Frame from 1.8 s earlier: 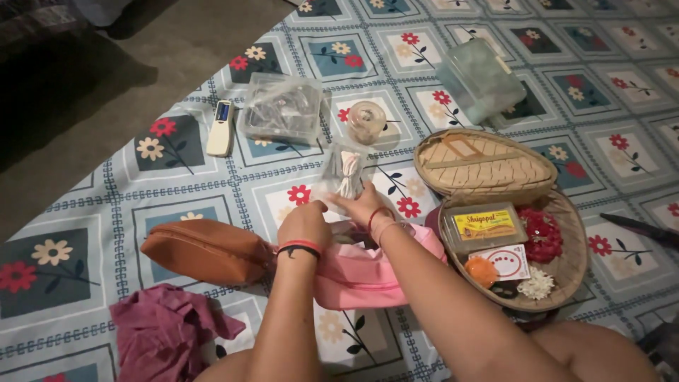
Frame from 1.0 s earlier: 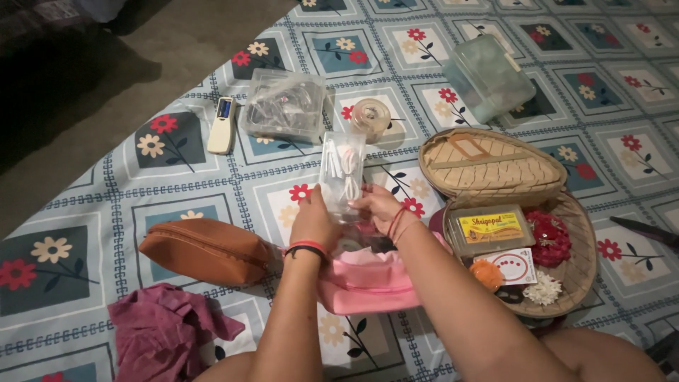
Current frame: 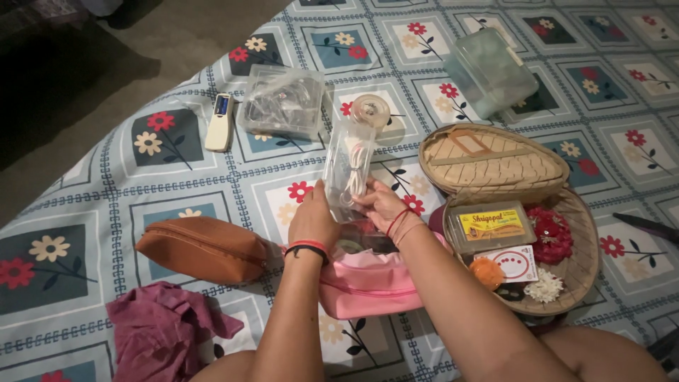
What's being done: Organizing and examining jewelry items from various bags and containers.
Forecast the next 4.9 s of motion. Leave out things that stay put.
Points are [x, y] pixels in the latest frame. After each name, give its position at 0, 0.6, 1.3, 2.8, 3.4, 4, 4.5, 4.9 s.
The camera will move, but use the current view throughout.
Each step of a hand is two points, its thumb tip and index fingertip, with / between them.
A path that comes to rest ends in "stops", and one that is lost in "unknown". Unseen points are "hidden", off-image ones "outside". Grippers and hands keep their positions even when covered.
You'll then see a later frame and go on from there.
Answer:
pink washbag: [371, 276] [371, 276] [371, 276] [375, 253] [358, 237] [363, 235] [363, 232] [370, 231]
left hand: [334, 218]/[318, 179] [331, 219]/[320, 189] [330, 220]/[325, 193] [338, 250]/[347, 237] [332, 265]/[287, 180] [313, 203]/[304, 203] [328, 213]/[300, 208] [314, 208]/[308, 212]
right hand: [355, 196]/[352, 179] [355, 191]/[355, 180] [354, 191]/[354, 179] [437, 254]/[430, 236] [420, 244]/[418, 236] [426, 237]/[420, 242] [416, 246]/[427, 240] [437, 237]/[438, 240]

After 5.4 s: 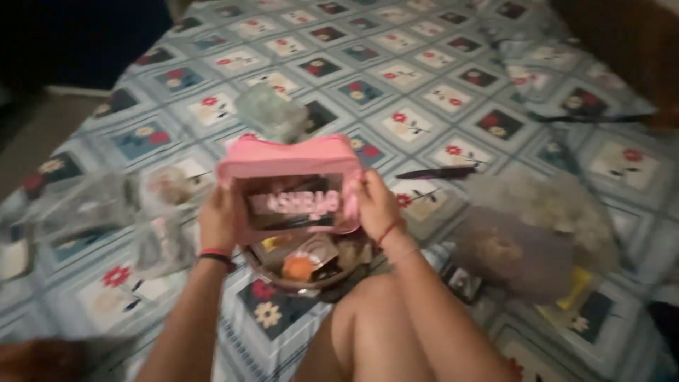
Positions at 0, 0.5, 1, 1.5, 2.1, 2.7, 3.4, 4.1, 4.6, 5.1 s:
pink washbag: [291, 189] [411, 160] [420, 170] [427, 171] stops
brown zip pouch: [40, 361] [40, 361] [40, 361] [40, 361] [91, 331] [192, 251] [410, 210] [444, 221] [430, 215] [430, 215]
frosted lavender jewelry box: [513, 253] [513, 253] [513, 253] [513, 253] [513, 253] [513, 253] [513, 253] [513, 253] [514, 236] [571, 280]
left hand: [228, 184]/[232, 186] [379, 160]/[374, 160] [367, 190]/[359, 169] [132, 291]/[129, 273] [28, 326]/outside [115, 269]/[115, 256] [391, 220]/[379, 187] [435, 217]/[437, 196] [489, 252]/[462, 221] [501, 285]/[500, 269]
right hand: [355, 182]/[360, 185] [451, 166]/[459, 155] [375, 174]/[414, 155] [160, 286]/[167, 266] [81, 348]/[63, 316] [201, 239]/[204, 230] [440, 205]/[444, 197] [472, 213]/[472, 198] [562, 252]/[559, 253] [635, 313]/[638, 304]

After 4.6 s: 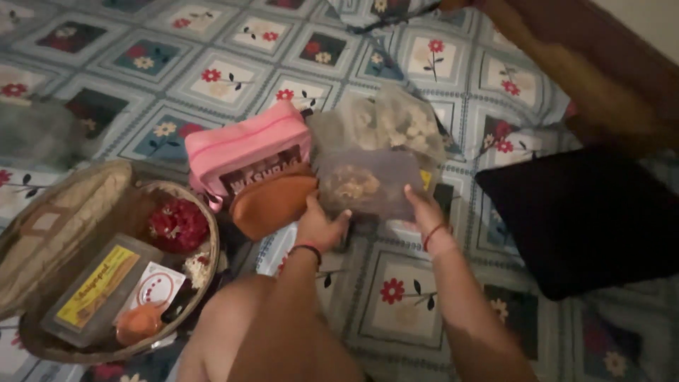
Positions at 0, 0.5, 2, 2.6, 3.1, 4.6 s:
frosted lavender jewelry box: [369, 184] [424, 208] [445, 269] stops
makeup palette with printed eyes: [339, 233] [339, 233] [379, 215] stops
left hand: [348, 214]/[316, 191] [367, 242]/[363, 226] [374, 258]/[345, 208] [362, 258]/[359, 208] [364, 263]/[363, 211] [361, 263]/[364, 213]
right hand: [407, 187]/[409, 185] [470, 220]/[472, 207] [389, 213]/[411, 189] [385, 209]/[395, 200] stops

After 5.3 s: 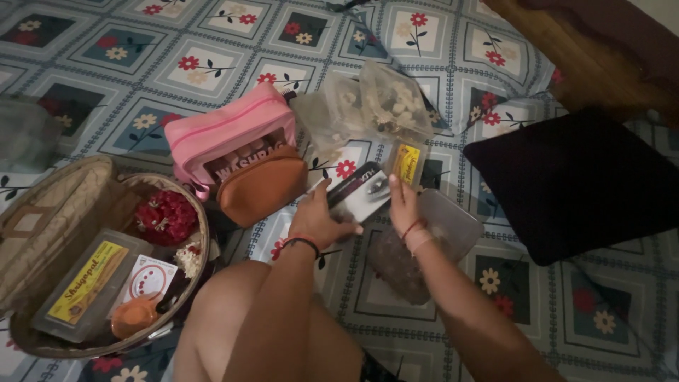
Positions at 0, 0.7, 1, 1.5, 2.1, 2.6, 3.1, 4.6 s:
makeup palette with printed eyes: [359, 194] [348, 190] [334, 194] [332, 195] [323, 199] [90, 243] [74, 275] hidden
left hand: [360, 234]/[327, 182] [361, 211]/[322, 172] [337, 174]/[301, 156] [314, 164]/[295, 159] [277, 159]/[279, 171] [25, 275]/[5, 291] [61, 308]/outside [5, 329]/[7, 297]
right hand: [393, 179]/[385, 180] [366, 172]/[372, 157] [354, 159]/[342, 143] [335, 151]/[321, 141] [314, 166]/[307, 153] [125, 210]/[123, 188] [112, 278]/[83, 237] [132, 179]/[138, 154]

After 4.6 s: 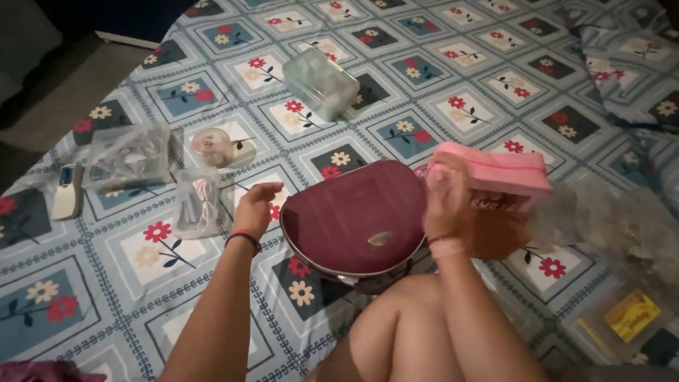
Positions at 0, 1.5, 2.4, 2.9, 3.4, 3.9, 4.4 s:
maroon vanity case with beige lining: [355, 221] [352, 224] [306, 214] [301, 213] [301, 209] [309, 211] [303, 205]
left hand: [265, 206]/[279, 188] [269, 247]/[273, 242] [226, 223]/[227, 221] [224, 235]/[227, 235] [215, 227]/[227, 221] [265, 265]/[274, 260] [317, 265]/[317, 268]
right hand: [439, 172]/[442, 156] [322, 278]/[294, 221] [322, 274]/[297, 220] [312, 268]/[300, 223] [311, 264]/[292, 235] [314, 266]/[296, 235] [344, 239]/[347, 253]

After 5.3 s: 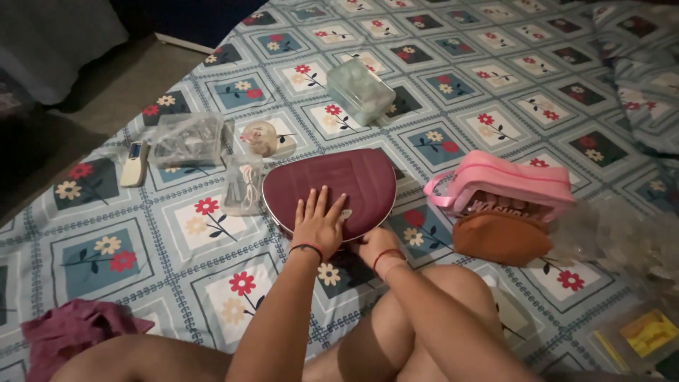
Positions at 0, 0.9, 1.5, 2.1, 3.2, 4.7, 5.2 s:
small clear case with white cord: [245, 186] [245, 186] [245, 186] [244, 168] [300, 175] [303, 155] [303, 155]
maroon vanity case with beige lining: [330, 196] [331, 198] [341, 190] [385, 146] stops
clear square jewelry box: [188, 140] [188, 140] [188, 140] [188, 140] [257, 213] [295, 220] [295, 216]
left hand: [341, 219]/[343, 194] [342, 222]/[342, 198] [355, 202]/[291, 192] [270, 191]/[265, 176] [297, 225]/[298, 230] [284, 262]/[284, 269] [286, 255]/[282, 262]
right hand: [348, 244]/[355, 240] [404, 183]/[410, 184] [405, 172]/[417, 160] [327, 204]/[319, 192] [308, 220]/[300, 202] [333, 237]/[325, 245] [333, 232]/[328, 248]

